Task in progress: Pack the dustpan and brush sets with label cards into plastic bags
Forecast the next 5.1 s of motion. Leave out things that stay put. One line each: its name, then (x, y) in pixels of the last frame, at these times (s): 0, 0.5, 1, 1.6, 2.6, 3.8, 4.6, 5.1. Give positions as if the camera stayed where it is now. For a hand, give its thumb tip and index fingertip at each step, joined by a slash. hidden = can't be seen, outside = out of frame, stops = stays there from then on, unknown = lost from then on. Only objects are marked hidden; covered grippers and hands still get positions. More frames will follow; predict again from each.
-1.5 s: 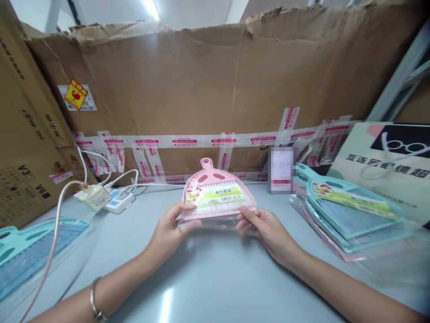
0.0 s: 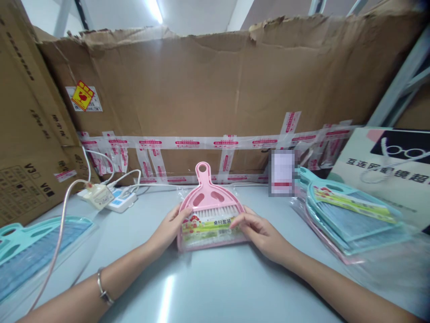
pink dustpan: (210, 214) (207, 210) (208, 215) (214, 220) (223, 216) (195, 224) (121, 231) (149, 212)
pink brush with white bristles: (209, 206) (204, 201) (208, 208) (213, 212) (220, 207) (198, 222) (200, 225) (201, 225)
green and yellow label card: (212, 228) (212, 231) (235, 234) (238, 236) (243, 225) (245, 244) stops
clear plastic bag: (211, 223) (212, 228) (208, 212) (200, 207) hidden (14, 236) stops
teal dustpan: (341, 242) (341, 242) (341, 242) (341, 242) (341, 242) (341, 242) (341, 242) (333, 235)
left hand: (193, 207)/(195, 206) (189, 209)/(190, 204) (183, 198)/(182, 228) (194, 203)/(194, 206) unknown
right hand: (240, 225)/(231, 230) (237, 221)/(236, 229) (237, 213)/(233, 212) (235, 214)/(236, 208) (242, 209)/(244, 205) (206, 218)/(200, 209) unknown

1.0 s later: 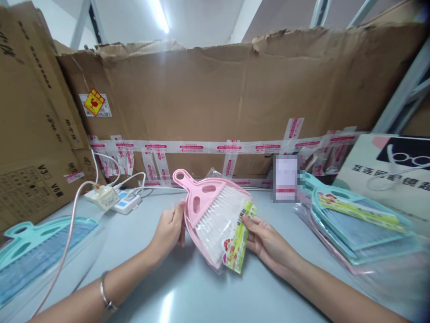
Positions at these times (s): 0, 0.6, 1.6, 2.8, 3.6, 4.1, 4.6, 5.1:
pink dustpan: (212, 218) (217, 224) (226, 220) (200, 226) (130, 230) (156, 214) stops
pink brush with white bristles: (212, 211) (217, 216) (224, 211) (204, 223) (204, 227) stops
green and yellow label card: (238, 239) (241, 240) (246, 230) (248, 248) stops
clear plastic bag: (212, 215) (204, 210) hidden (32, 233) stops
teal dustpan: (356, 218) (356, 218) (356, 218) (356, 218) (356, 218) (356, 218) (362, 223) (278, 207)
teal brush with blue bristles: (353, 215) (353, 215) (353, 215) (353, 215) (353, 215) (353, 214) (353, 214) (272, 195)
green label card with white back: (359, 211) (359, 211) (359, 211) (359, 211) (359, 211) (359, 211) (359, 221) (274, 200)
clear plastic bag: (366, 225) (366, 225) (366, 225) (366, 225) (366, 225) (366, 225) (373, 227) (284, 200)
teal dustpan: (349, 251) (349, 251) (349, 251) (349, 251) (349, 251) (340, 243) (330, 233) (319, 223)
left hand: (187, 201)/(185, 231) (198, 207)/(198, 209) unknown
right hand: (240, 217)/(236, 216) (239, 219)/(240, 212) (245, 214)/(247, 209) (210, 222)/(204, 212) unknown

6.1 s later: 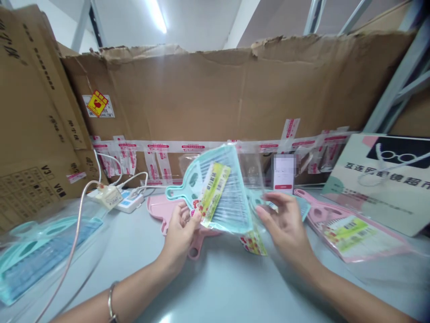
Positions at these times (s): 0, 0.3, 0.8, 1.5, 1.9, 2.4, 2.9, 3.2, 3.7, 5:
teal dustpan: (216, 190) (225, 199) (234, 203) (271, 184) (267, 188) (224, 219) (219, 248) (178, 199) (158, 192) hidden
teal brush with blue bristles: (212, 188) (219, 196) (228, 199) (262, 182) (258, 185) (222, 213) (227, 237) (246, 188) (206, 170) (210, 205)
green label card with white back: (212, 192) (219, 198) (224, 197) (149, 182) (163, 214) (159, 217) (159, 217) (159, 217) (159, 217) (181, 209)
clear plastic bag: (227, 188) (231, 198) (225, 189) (158, 187) (167, 235) (156, 231) (156, 231) (156, 231) (156, 231) (188, 196)
clear plastic bag: (293, 212) (291, 214) (287, 218) stops
left hand: (204, 211)/(195, 204) (207, 212)/(198, 208) (199, 207)/(189, 214) (128, 181)/(125, 184) (154, 194)/(146, 195) (201, 217)/(206, 199) (214, 240)/(211, 214) (172, 204)/(156, 194) (159, 194)/(149, 194) (162, 194)/(160, 194)
right hand: (255, 214)/(256, 202) (256, 207)/(261, 203) (256, 209)/(260, 212) (287, 189)/(295, 192) (285, 191)/(294, 193) (250, 211)/(252, 211) (226, 237)/(221, 223) (240, 197)/(237, 196) (224, 174)/(215, 175) (218, 206)/(214, 194)

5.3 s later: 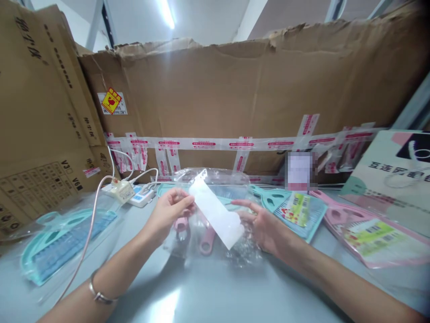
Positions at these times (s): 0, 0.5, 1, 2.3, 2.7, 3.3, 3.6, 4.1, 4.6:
green label card with white back: (216, 213) (214, 202) (201, 232) (230, 262) stops
clear plastic bag: (215, 215) (217, 204) (216, 216) (176, 131) (105, 176) (85, 212) stops
teal dustpan: (297, 212) (297, 212) (297, 212) (297, 212) (297, 212) (286, 203) (251, 224) (231, 205) (228, 208)
teal brush with blue bristles: (292, 207) (292, 207) (292, 207) (292, 207) (292, 207) (277, 197) (244, 214) (226, 198) (226, 202)
green and yellow label card: (296, 209) (296, 209) (296, 209) (296, 209) (296, 209) (288, 197) (255, 215) (238, 201) (238, 210)
clear plastic bag: (305, 216) (305, 216) (305, 216) (305, 216) (305, 216) (299, 210) (267, 232) (243, 210) (221, 207)
left hand: (196, 197)/(189, 201) (186, 191)/(186, 189) (190, 194)/(191, 198) (147, 167)/(144, 155) (101, 181)/(90, 174) (177, 180)/(180, 173) (217, 215)/(213, 211) (207, 202)/(202, 201) (209, 202)/(206, 195)
right hand: (247, 212)/(232, 207) (251, 204)/(256, 201) (232, 228)/(223, 219) (276, 193)/(265, 188) unknown

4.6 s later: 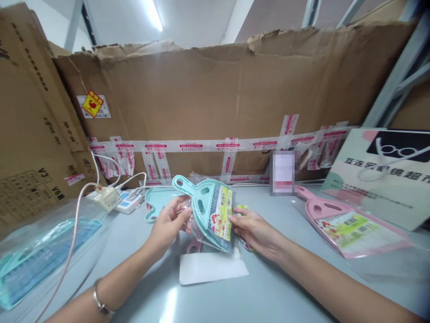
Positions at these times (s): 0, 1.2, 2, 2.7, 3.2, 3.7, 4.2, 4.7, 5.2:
teal dustpan: (212, 212) (242, 203) (217, 217) (161, 194) (167, 194) (165, 197) stops
teal brush with blue bristles: (210, 205) (239, 198) (218, 210) (215, 202) (217, 206) stops
green and yellow label card: (222, 213) (262, 207) (253, 219) stops
clear plastic bag: (205, 211) (66, 165) (67, 181) stops
pink dustpan: (346, 226) (346, 226) (346, 226) (346, 226) (330, 226) (321, 232) (228, 221) (201, 195) (192, 187)
pink brush with white bristles: (336, 218) (336, 218) (336, 218) (336, 218) (324, 218) (317, 223) (226, 212) (200, 192) (191, 184)
green and yellow label card: (349, 229) (349, 229) (349, 229) (349, 229) (329, 244) (314, 255) (235, 302) outside (252, 273)
clear plastic bag: (363, 237) (363, 237) (363, 237) (363, 237) (343, 241) (324, 252) (232, 262) (201, 210) (193, 199)
left hand: (193, 207)/(192, 199) (65, 180)/(44, 164) (199, 225)/(196, 209) (165, 192)/(154, 194) (136, 219)/(160, 206) (143, 193)/(160, 181) (205, 216)/(203, 193) (179, 198)/(181, 190) (169, 194)/(167, 189)
right hand: (227, 217)/(231, 211) (250, 199)/(254, 188) (255, 201)/(261, 181) (222, 216)/(207, 209) (301, 186)/(300, 183) (323, 195)/(339, 214) (237, 187)/(242, 192) (231, 233)/(228, 224) unknown

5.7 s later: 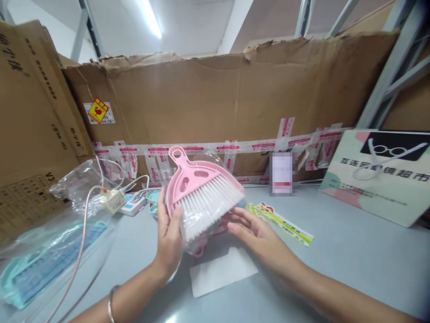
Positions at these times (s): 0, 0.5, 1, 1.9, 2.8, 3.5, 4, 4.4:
pink dustpan: (202, 193) (211, 216) (220, 203) (204, 242) (164, 220) hidden hidden hidden
pink brush with white bristles: (200, 190) (212, 212) (221, 200) (215, 238) (250, 205) (281, 222) (273, 232) hidden
clear plastic bag: (200, 205) (184, 185) (109, 182) (102, 187) stops
left hand: (180, 206)/(168, 187) (147, 177)/(158, 182) (113, 170)/(64, 154) (202, 241)/(205, 214) (152, 182)/(159, 172) (187, 205)/(196, 186) (219, 213)/(231, 199) (209, 211)/(216, 206)
right hand: (230, 223)/(224, 213) (234, 215)/(231, 208) (238, 208)/(237, 202) (210, 238)/(208, 232) (249, 189)/(250, 188) (263, 185)/(258, 186) (267, 186)/(265, 192) (249, 212)/(262, 203)

